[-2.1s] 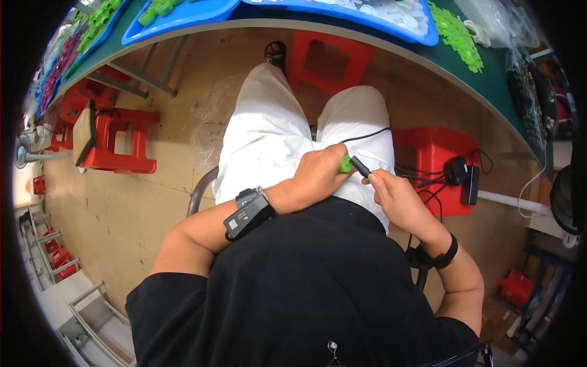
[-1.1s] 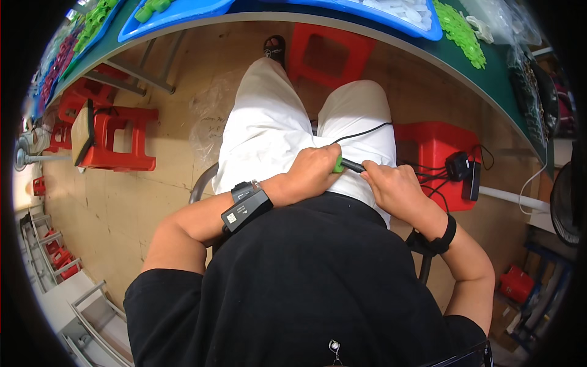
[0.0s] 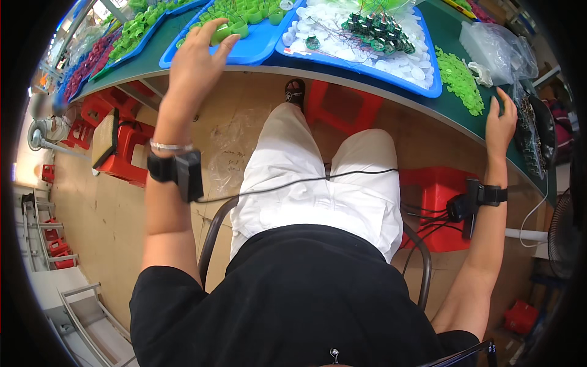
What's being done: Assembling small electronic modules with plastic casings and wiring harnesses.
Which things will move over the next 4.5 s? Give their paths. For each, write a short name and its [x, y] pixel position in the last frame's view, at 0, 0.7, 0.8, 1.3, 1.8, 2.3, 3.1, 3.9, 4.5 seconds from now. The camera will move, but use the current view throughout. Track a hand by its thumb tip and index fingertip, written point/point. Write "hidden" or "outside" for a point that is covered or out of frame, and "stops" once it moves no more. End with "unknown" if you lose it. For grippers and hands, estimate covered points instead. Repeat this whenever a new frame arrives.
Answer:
green cylindrical plastic casing: hidden hidden hidden hidden hidden outside [349, 147] [353, 159] [370, 172]
wired circuit module with white disc: hidden hidden hidden outside [446, 140] [435, 124] [370, 149] [365, 157] hidden
left hand: [235, 35]/[227, 21] outside outside outside [352, 7]/[337, 6] outside [351, 157]/[356, 138] [359, 169]/[357, 147] [368, 177]/[378, 153]
right hand: [495, 99]/[498, 89] [291, 10]/[284, 4] [293, 14]/[287, 11] outside [452, 135]/[450, 138] [443, 146]/[429, 111] [375, 149]/[366, 141] [367, 157]/[364, 152] [382, 168]/[378, 162]

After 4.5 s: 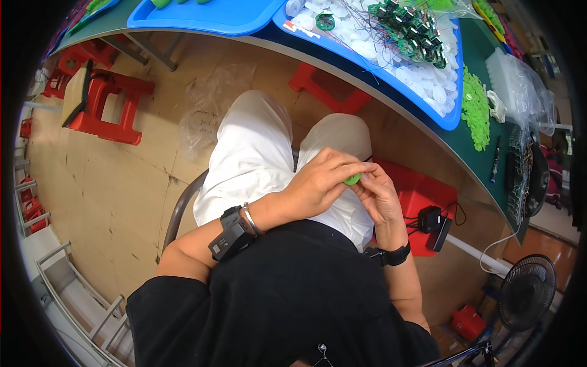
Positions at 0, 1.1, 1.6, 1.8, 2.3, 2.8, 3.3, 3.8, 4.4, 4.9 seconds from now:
green cylindrical plastic casing: [351, 178] [348, 184] [344, 182] [344, 186] [341, 183] [345, 189] [342, 185] [339, 177] [333, 173] [334, 176]
left hand: [348, 185]/[366, 164] [348, 195]/[363, 174] [348, 193]/[356, 172] [344, 193]/[356, 175] [341, 194]/[355, 174] [341, 197]/[359, 179] [339, 194]/[351, 175] [343, 190]/[348, 170] [340, 186]/[344, 167] [341, 192]/[347, 172]
right hand: [365, 174]/[361, 166] [359, 182]/[354, 170] [358, 177]/[345, 166] [355, 178]/[343, 167] [351, 179]/[339, 170] [355, 185]/[341, 168] [352, 184]/[341, 167] [365, 178]/[358, 164] [475, 143]/[478, 139] [480, 141]/[482, 138]

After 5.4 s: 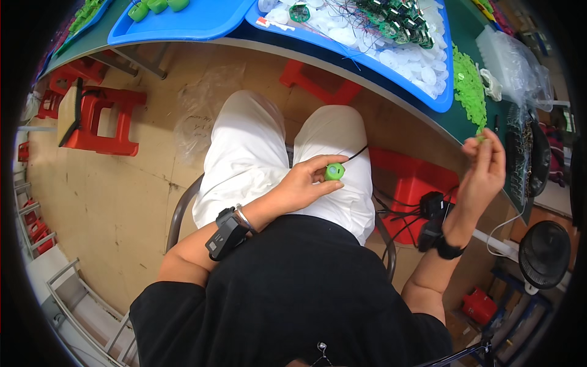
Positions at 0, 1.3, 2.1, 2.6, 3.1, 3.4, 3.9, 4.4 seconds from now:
green cylindrical plastic casing: [335, 172] [338, 185] [337, 190] [338, 190] [339, 192] [335, 191] [333, 193] [333, 196]
small green plastic button: [481, 139] [345, 179] [342, 189] [343, 190] [343, 190] [342, 189] hidden hidden
left hand: [339, 186]/[345, 163] [343, 196]/[350, 175] [341, 203]/[351, 182] [343, 203]/[351, 185] [343, 205]/[354, 185] [343, 206]/[352, 184] [337, 204]/[352, 185] [345, 209]/[348, 197]
right hand: [483, 141]/[480, 129] [348, 177]/[347, 171] [347, 191]/[345, 184] [347, 193]/[347, 187] [349, 192]/[348, 186] [347, 191]/[347, 185] [345, 194]/[345, 188] [346, 195]/[345, 191]

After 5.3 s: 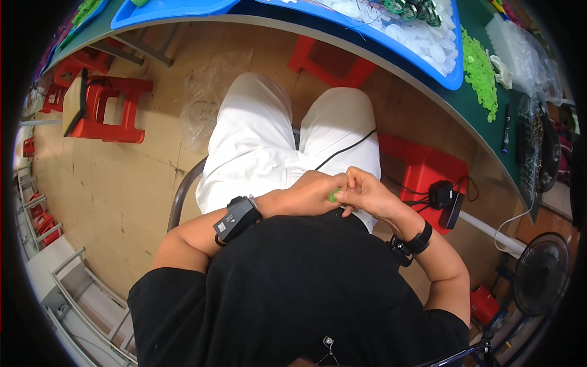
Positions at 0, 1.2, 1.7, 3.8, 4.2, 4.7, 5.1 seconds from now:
green cylindrical plastic casing: [333, 196] [334, 181] [333, 155] hidden hidden hidden hidden
black pedestal fan with white stand: [541, 273] [541, 273] [541, 273] [538, 253] [537, 250] stops
left hand: [345, 199]/[344, 188] [337, 186]/[331, 175] [338, 167]/[337, 146] [480, 147]/[491, 154] [474, 149]/[484, 151] [476, 145]/[480, 148] [478, 151]/[480, 153]
right hand: [335, 193]/[350, 189] [338, 177]/[339, 176] [346, 161]/[343, 165] [520, 288]/[521, 284] [520, 301]/[523, 294] [527, 308]/[529, 303] [534, 298]/[536, 296]

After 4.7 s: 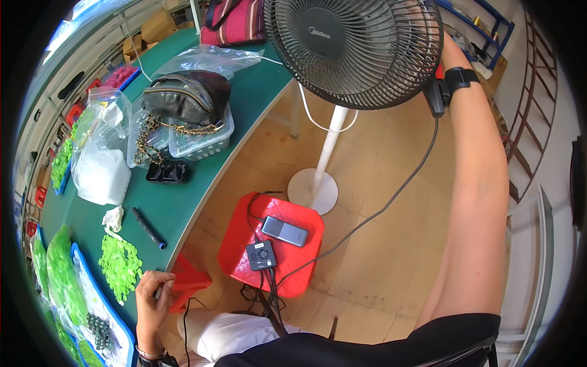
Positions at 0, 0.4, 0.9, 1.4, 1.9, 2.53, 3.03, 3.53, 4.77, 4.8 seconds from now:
black pedestal fan with white stand: [353, 44] [345, 42] [341, 39] [339, 36] [338, 33] [351, 36] [360, 34] [354, 36] [230, 95] [230, 95]
left hand: [169, 283]/[171, 279] [173, 283]/[175, 279] [175, 284]/[175, 279] [176, 283]/[176, 279] [176, 284]/[176, 279] [174, 285]/[176, 282] [170, 280]/[172, 277] [171, 281]/[172, 276] [146, 361]/[146, 355] [143, 363]/[143, 357]
right hand: [440, 33]/[432, 29] [423, 23]/[419, 20] [393, 8]/[394, 3] [386, 1]/outside outside [419, 30]/[422, 30] [333, 94]/[342, 91] [324, 104]/[330, 99] outside outside

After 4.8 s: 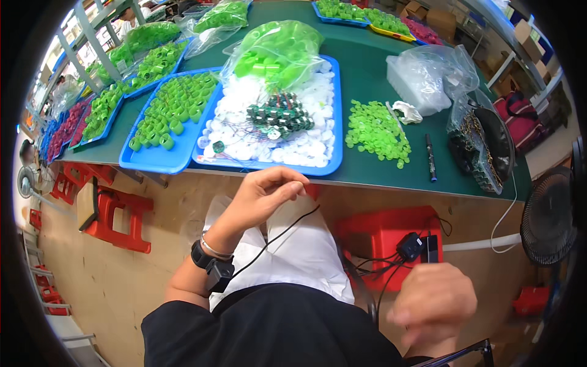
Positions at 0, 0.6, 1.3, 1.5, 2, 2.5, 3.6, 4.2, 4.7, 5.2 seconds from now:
wired circuit module with white disc: [273, 133] [273, 133] [248, 123] [285, 128] [321, 163] [345, 190] [302, 222] [309, 231] hidden hidden
green cylindrical plastic casing: hidden hidden hidden hidden hidden hidden [277, 222] [291, 234] [298, 239] [297, 241]
left hand: [302, 188]/[308, 185] [196, 148]/[199, 140] [216, 132]/[216, 124] [223, 136]/[223, 131] [237, 107]/[236, 102] [269, 77]/[272, 74] [282, 230]/[276, 210] [294, 244]/[292, 225] [299, 247]/[295, 231] [298, 249]/[296, 233]
right hand: [404, 321]/[406, 311] [280, 194]/[273, 185] [244, 131]/[246, 121] [273, 129]/[272, 121] [318, 159]/[311, 152] [343, 188]/[338, 179] [304, 225]/[301, 219] [304, 234]/[301, 223] stops

